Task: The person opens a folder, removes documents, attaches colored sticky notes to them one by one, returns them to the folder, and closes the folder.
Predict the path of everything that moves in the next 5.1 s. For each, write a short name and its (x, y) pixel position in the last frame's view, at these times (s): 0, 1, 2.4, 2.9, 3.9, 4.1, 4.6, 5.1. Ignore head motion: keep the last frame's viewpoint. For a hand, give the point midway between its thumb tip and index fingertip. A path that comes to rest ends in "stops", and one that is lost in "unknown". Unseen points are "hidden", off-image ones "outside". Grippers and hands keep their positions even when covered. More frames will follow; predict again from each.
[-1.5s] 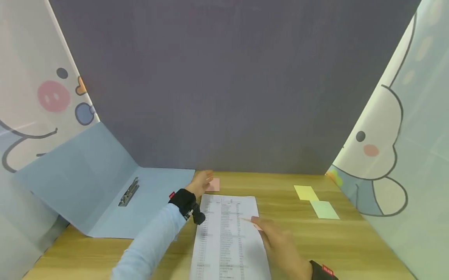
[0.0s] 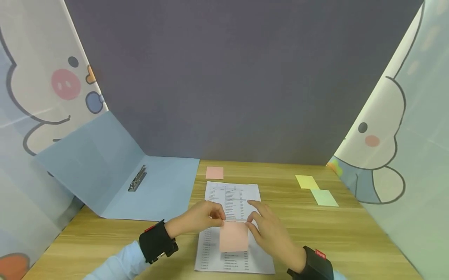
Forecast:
pink sticky note: (234, 236) (231, 216) (229, 208) stops
left hand: (223, 228) (222, 207) (220, 203) stops
right hand: (248, 231) (241, 208) (240, 204) (240, 202) (241, 201) stops

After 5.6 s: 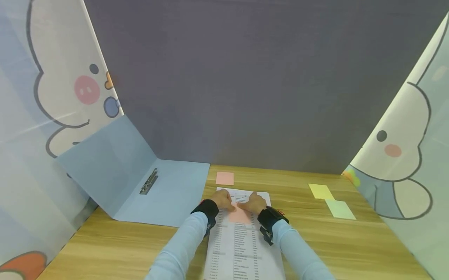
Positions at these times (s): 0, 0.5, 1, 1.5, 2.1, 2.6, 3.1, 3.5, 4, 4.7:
right hand: (248, 204) (244, 210) (247, 209) (248, 210) (244, 212) (247, 211) (246, 210) (243, 210) (249, 211) (251, 210)

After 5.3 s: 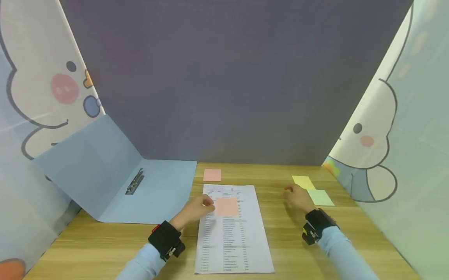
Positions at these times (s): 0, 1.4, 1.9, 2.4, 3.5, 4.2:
green sticky note pad: (321, 198) (317, 193) (316, 200) (314, 203) (267, 190) (239, 205)

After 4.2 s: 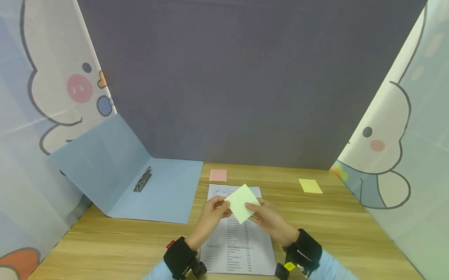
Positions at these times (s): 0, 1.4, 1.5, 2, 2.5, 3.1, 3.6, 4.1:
green sticky note pad: (243, 204) (234, 211) (234, 212) (233, 214) (232, 214) (232, 215) (232, 217) (233, 218)
right hand: (246, 206) (238, 207) (238, 206) (233, 215) (227, 231) (228, 232) (230, 227) (232, 216)

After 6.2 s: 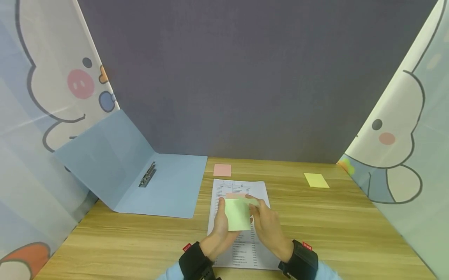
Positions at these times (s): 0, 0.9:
green sticky note pad: (237, 215) (238, 190)
left hand: (230, 200) (235, 192)
right hand: (250, 208) (264, 208)

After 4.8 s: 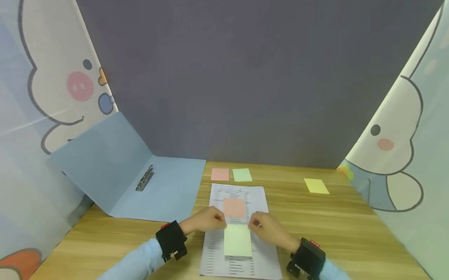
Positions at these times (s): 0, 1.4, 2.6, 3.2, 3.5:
single green sticky note: (238, 240) (236, 231) stops
left hand: (222, 232) (221, 227) stops

